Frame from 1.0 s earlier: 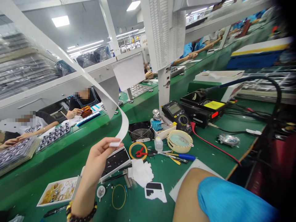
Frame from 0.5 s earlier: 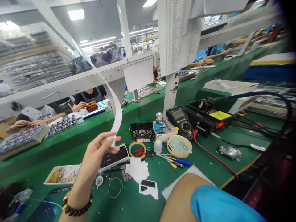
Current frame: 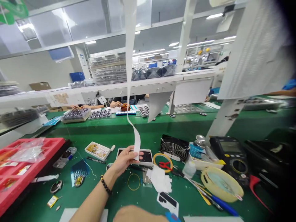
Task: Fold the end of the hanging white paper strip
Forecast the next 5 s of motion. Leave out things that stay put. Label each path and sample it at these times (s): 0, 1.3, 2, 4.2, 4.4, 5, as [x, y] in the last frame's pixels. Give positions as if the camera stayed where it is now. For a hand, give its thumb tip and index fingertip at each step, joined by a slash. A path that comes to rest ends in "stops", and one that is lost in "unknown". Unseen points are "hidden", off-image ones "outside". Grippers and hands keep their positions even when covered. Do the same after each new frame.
long white paper strip: [129, 77] [134, 89] [131, 88] [135, 146] [134, 146] [131, 148]
left hand: [140, 152]/[139, 148] [141, 155]/[143, 156] [140, 153]/[138, 155] unknown
right hand: outside/[113, 212] [142, 157]/[141, 156] [143, 157]/[142, 156] [138, 164]/[137, 157] [138, 164]/[136, 155] [133, 177]/[132, 162]

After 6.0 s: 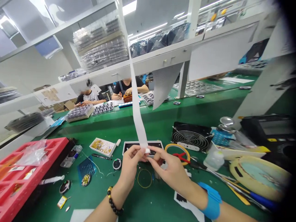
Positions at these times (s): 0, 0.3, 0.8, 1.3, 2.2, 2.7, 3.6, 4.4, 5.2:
long white paper strip: [133, 75] [128, 71] [129, 70] [126, 64] [122, 61] [127, 62] [123, 61] [127, 69] [131, 70]
left hand: [146, 148]/[147, 150] [143, 148]/[144, 155] [147, 152]/[147, 156] [145, 148]/[143, 158] [147, 152]/[148, 159] [149, 157]/[149, 163] [150, 153]/[141, 137] [157, 156]/[157, 156] [156, 154]/[152, 161]
right hand: [151, 157]/[147, 148] [152, 158]/[148, 150] [152, 159]/[148, 159] [154, 156]/[151, 150] [153, 159]/[152, 161] [155, 157]/[152, 160] [158, 146]/[156, 133] [153, 151]/[149, 154] [153, 150]/[151, 154]

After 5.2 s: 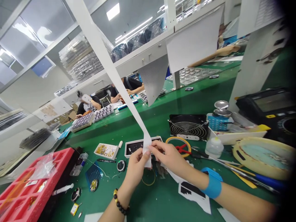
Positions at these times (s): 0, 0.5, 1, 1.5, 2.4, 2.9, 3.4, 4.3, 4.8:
long white paper strip: [113, 75] [112, 76] [113, 82] [117, 81] [106, 84] [100, 80] [94, 75] [116, 71] [118, 77]
left hand: [151, 150]/[150, 157] [154, 154]/[154, 153] [150, 151]/[150, 166] [145, 148]/[144, 164] [136, 147]/[138, 154] unknown
right hand: [148, 146]/[148, 151] [148, 147]/[145, 149] [148, 148]/[149, 157] [147, 156]/[151, 161] [146, 169]/[156, 175] unknown

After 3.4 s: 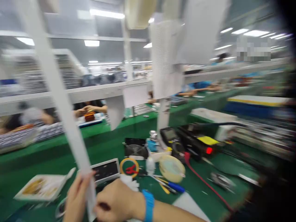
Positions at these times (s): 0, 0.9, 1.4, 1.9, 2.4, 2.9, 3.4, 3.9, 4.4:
long white paper strip: [56, 89] [84, 93] [84, 99] [84, 103] [79, 118] [81, 123] [80, 120] [80, 119] [71, 108]
left hand: [91, 173]/[94, 174] [86, 172]/[94, 173] [86, 171]/[94, 171] [84, 172]/[93, 173] [81, 171]/[86, 174] [79, 174]/[90, 176] [78, 174]/[87, 176] [81, 174]/[86, 183] [87, 187]/[93, 190]
right hand: [95, 214]/[101, 211] [93, 202]/[99, 207] [92, 198]/[97, 205] [89, 208]/[94, 217] [81, 216]/outside [82, 216]/outside outside [87, 204]/[94, 218] [93, 189]/[91, 190]

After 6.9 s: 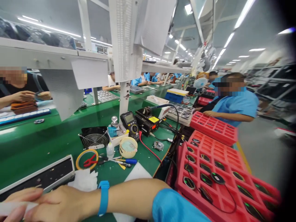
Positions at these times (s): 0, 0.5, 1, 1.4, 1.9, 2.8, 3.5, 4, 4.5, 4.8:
long white paper strip: [9, 208] outside outside outside outside outside outside outside outside outside

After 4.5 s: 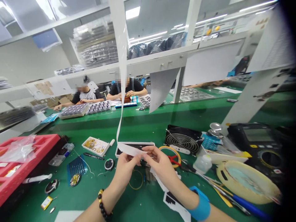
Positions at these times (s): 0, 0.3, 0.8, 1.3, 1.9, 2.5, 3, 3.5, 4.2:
long white paper strip: [123, 77] [120, 79] [119, 83] [114, 81] [113, 78] [130, 81] [124, 81] [140, 85] [132, 84]

